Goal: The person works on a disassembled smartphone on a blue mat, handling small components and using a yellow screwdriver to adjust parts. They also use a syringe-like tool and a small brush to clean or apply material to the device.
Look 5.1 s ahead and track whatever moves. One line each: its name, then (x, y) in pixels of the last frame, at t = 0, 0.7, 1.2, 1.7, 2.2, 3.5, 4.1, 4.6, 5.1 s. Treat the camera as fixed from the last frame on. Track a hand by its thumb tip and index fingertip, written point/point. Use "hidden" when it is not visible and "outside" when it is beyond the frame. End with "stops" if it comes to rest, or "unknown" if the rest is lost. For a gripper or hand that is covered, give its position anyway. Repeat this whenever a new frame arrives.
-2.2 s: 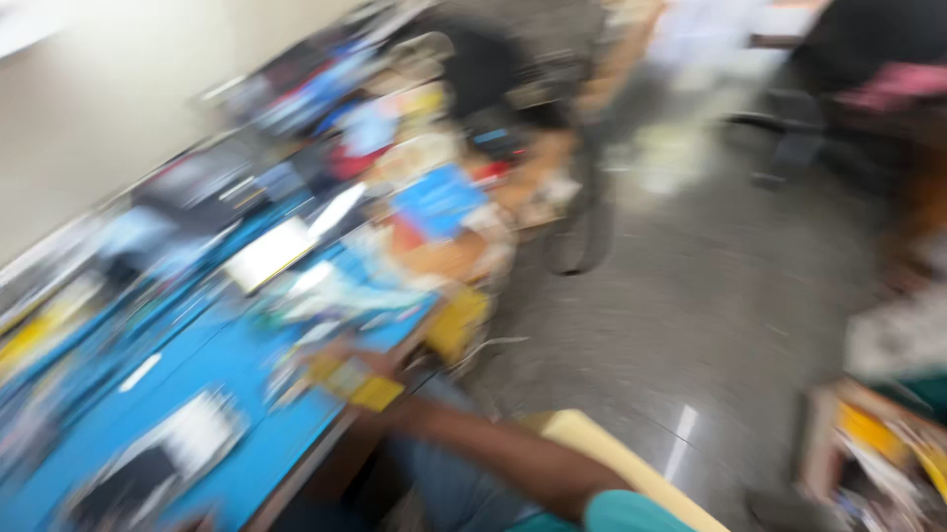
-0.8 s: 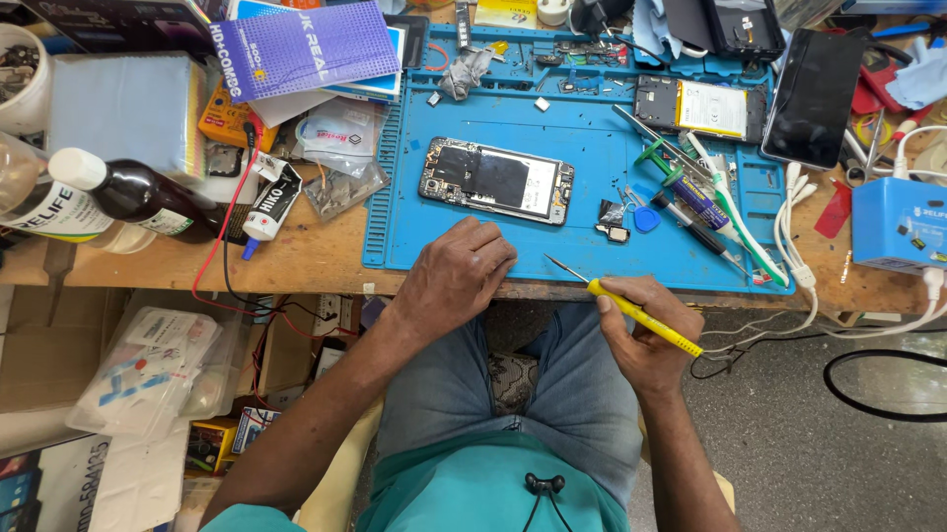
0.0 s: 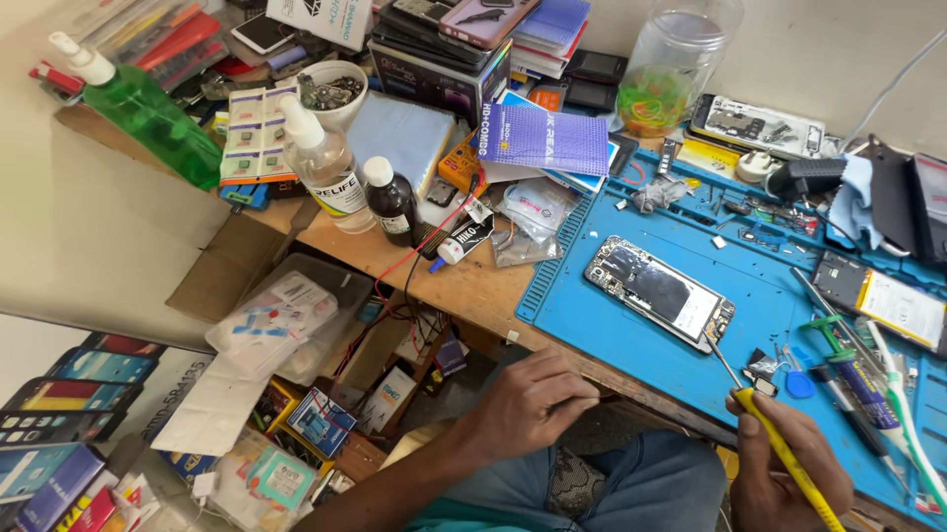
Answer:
yellow-handled tool: (778, 443) (770, 433) (793, 440) outside outside outside outside outside outside
left hand: (592, 403)/(589, 394) (613, 339)/(612, 331) (625, 334)/(631, 323) (591, 336)/(593, 324) (578, 332)/(575, 323) (572, 332)/(572, 322) (552, 328)/(546, 316) (523, 323)/(519, 313) (520, 321)/(516, 311)
right hand: (751, 417)/(755, 405) (750, 399)/(761, 383) (762, 404)/(782, 384) outside outside outside outside outside outside

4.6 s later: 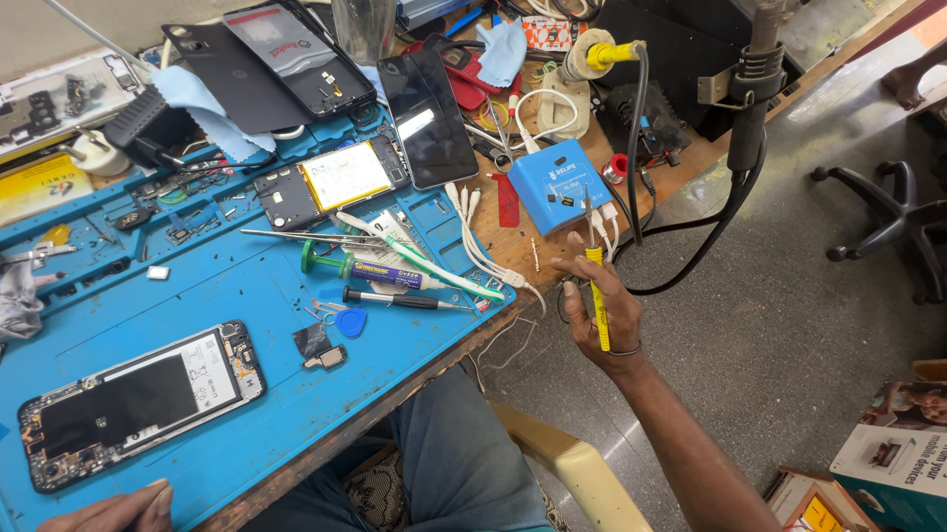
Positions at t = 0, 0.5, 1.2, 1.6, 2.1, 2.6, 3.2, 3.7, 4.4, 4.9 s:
yellow-handled tool: (598, 293) (568, 283) (569, 279) (568, 277) (646, 295) (593, 274) (637, 363) (506, 346) (588, 276) (536, 269)
thin whitish strip of wire: (534, 254) (534, 254) (534, 254) (547, 262) (564, 273) hidden hidden hidden hidden hidden
left hand: (173, 486)/(158, 482) (172, 482)/(158, 478) (173, 493)/(155, 486) (178, 494)/(158, 489) (188, 491)/(176, 483) (187, 496)/(174, 485) (182, 498)/(170, 486) stops
right hand: (564, 284)/(578, 259) (527, 311)/(547, 259) (540, 282)/(545, 251) (544, 273)/(546, 249) (589, 278)/(633, 252) (551, 246)/(573, 231) (618, 353)/(618, 312) (470, 344)/(468, 312) (547, 264)/(549, 241) (523, 287)/(505, 248)

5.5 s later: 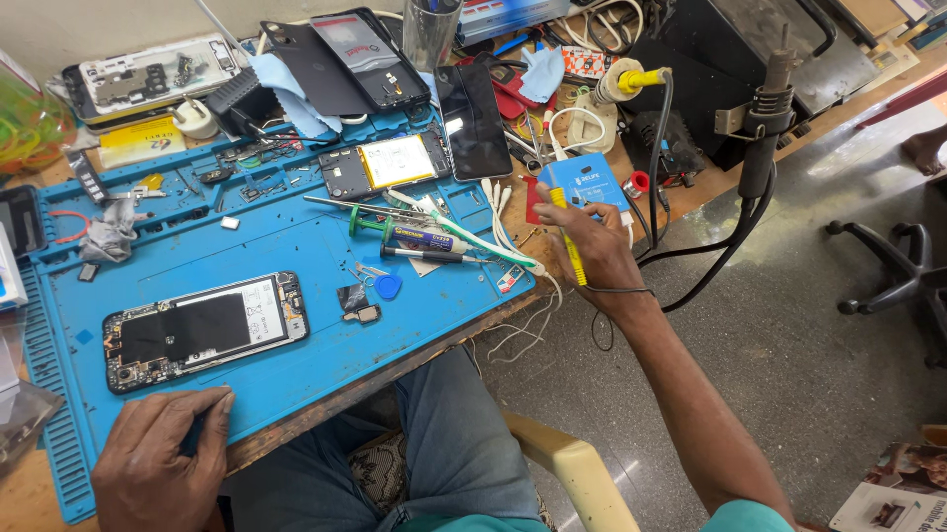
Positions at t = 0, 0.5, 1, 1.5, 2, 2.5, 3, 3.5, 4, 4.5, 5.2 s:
yellow-handled tool: (567, 233) (553, 235) (573, 298) (539, 373) (535, 389) (521, 412) (549, 389) (531, 409) (536, 416) stops
thin whitish strip of wire: hidden hidden hidden (465, 397) (459, 402) (457, 421) (474, 430) (461, 422) (470, 433) (472, 494) (467, 456)
left hand: (225, 404)/(215, 390) (232, 419)/(201, 364) (423, 399)/(426, 389) (453, 388)/(456, 392) (445, 402)/(454, 399) (448, 416)/(456, 417) (451, 416)/(453, 421) (451, 415)/(451, 420) (451, 440)/(449, 435) (457, 483)/(463, 479) (463, 460)/(464, 459)
right hand: (551, 241)/(539, 209) (544, 243)/(525, 210) (518, 333)/(529, 263) (486, 411)/(491, 339) (474, 413)/(499, 350) (464, 434)/(481, 366) (496, 396)/(521, 344) (471, 425)/(502, 365) (488, 424)/(509, 366) (481, 462)/(494, 380) (472, 447)/(493, 376)

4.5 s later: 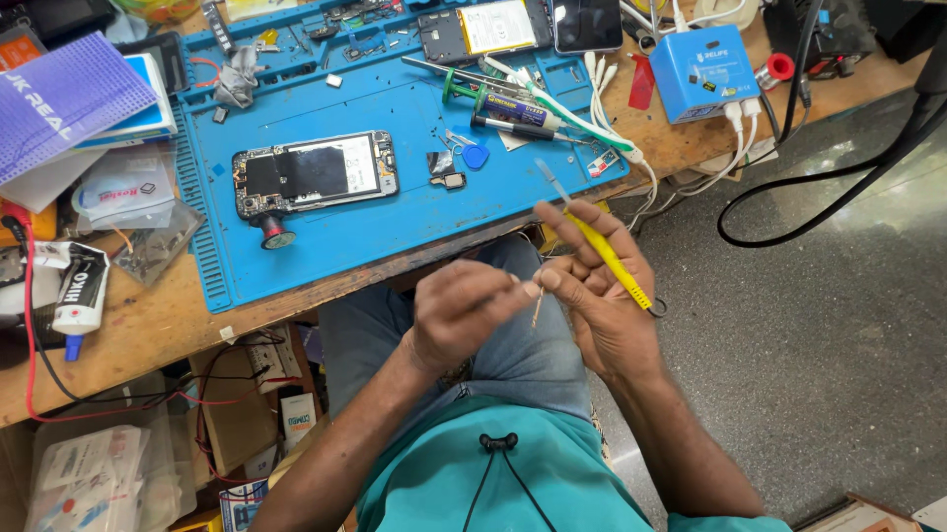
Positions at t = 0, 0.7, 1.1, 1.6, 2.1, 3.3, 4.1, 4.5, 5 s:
yellow-handled tool: (604, 251) (603, 251) (612, 249) (617, 252) (642, 206) (599, 115) (589, 125) (588, 126) (615, 149)
clear zip bag with red logo: (127, 186) (127, 186) (127, 186) (127, 186) (127, 186) (171, 148) (112, 135) (21, 108) (273, 216)
thin whitish strip of wire: (537, 304) (535, 283) (536, 281) hidden hidden hidden hidden hidden hidden
left hand: (524, 293)/(531, 283) (530, 288)/(531, 291) (528, 292)/(524, 299) (536, 282)/(536, 278) (329, 193)/(318, 176) (134, 167)/(138, 146) (79, 113)/(63, 88) outside (244, 207)/(220, 176)
right hand: (550, 277)/(573, 208) (541, 272)/(572, 207) (548, 263)/(585, 200) (556, 264)/(596, 206) (578, 202)/(616, 148) (556, 114)/(583, 79) (540, 110)/(581, 61) (539, 109)/(579, 68) (548, 135)/(606, 86)

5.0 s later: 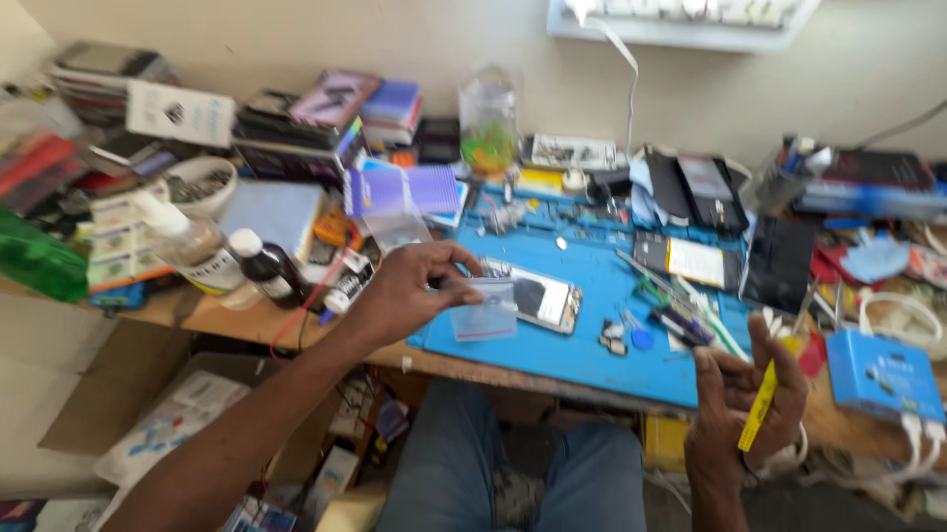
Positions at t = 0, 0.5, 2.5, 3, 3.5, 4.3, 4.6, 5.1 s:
yellow-handled tool: (764, 396) (669, 407) (602, 416) hidden hidden (706, 402) (680, 375) (677, 367)
clear zip bag with red logo: (484, 309) (538, 372) hidden hidden hidden (426, 201) (410, 182) (410, 185)
left hand: (475, 296)/(472, 272) (544, 380)/(528, 336) (548, 364)/(550, 353) unknown
right hand: (704, 357)/(770, 345) (598, 371)/(656, 353) (576, 396)/(588, 352) unknown

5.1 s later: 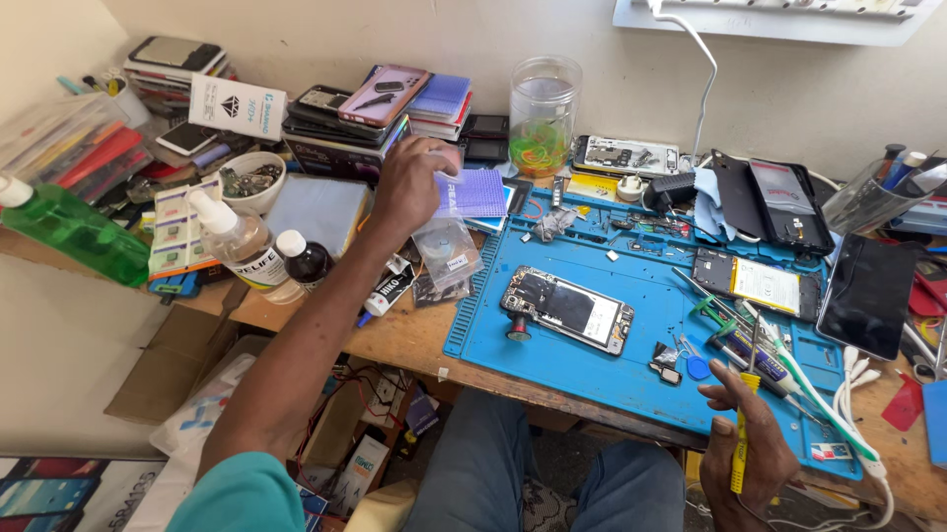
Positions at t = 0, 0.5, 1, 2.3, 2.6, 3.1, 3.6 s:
yellow-handled tool: (743, 426) (736, 424) (748, 431) (623, 428) (613, 424) (594, 412) (579, 399)
clear zip bag with red logo: (450, 192) (449, 265) (441, 264) stops
left hand: (436, 176)/(455, 173) (437, 248)/(464, 239) (511, 352)/(525, 302) (484, 394)/(497, 364) (481, 393)/(502, 361) (482, 394)/(507, 353) (481, 389)/(505, 348)
right hand: (719, 406)/(730, 369) (716, 402)/(722, 367) (745, 439)/(746, 374) (608, 416)/(605, 380) (582, 404)/(588, 378) (563, 397)/(568, 374) (550, 386)/(552, 365)

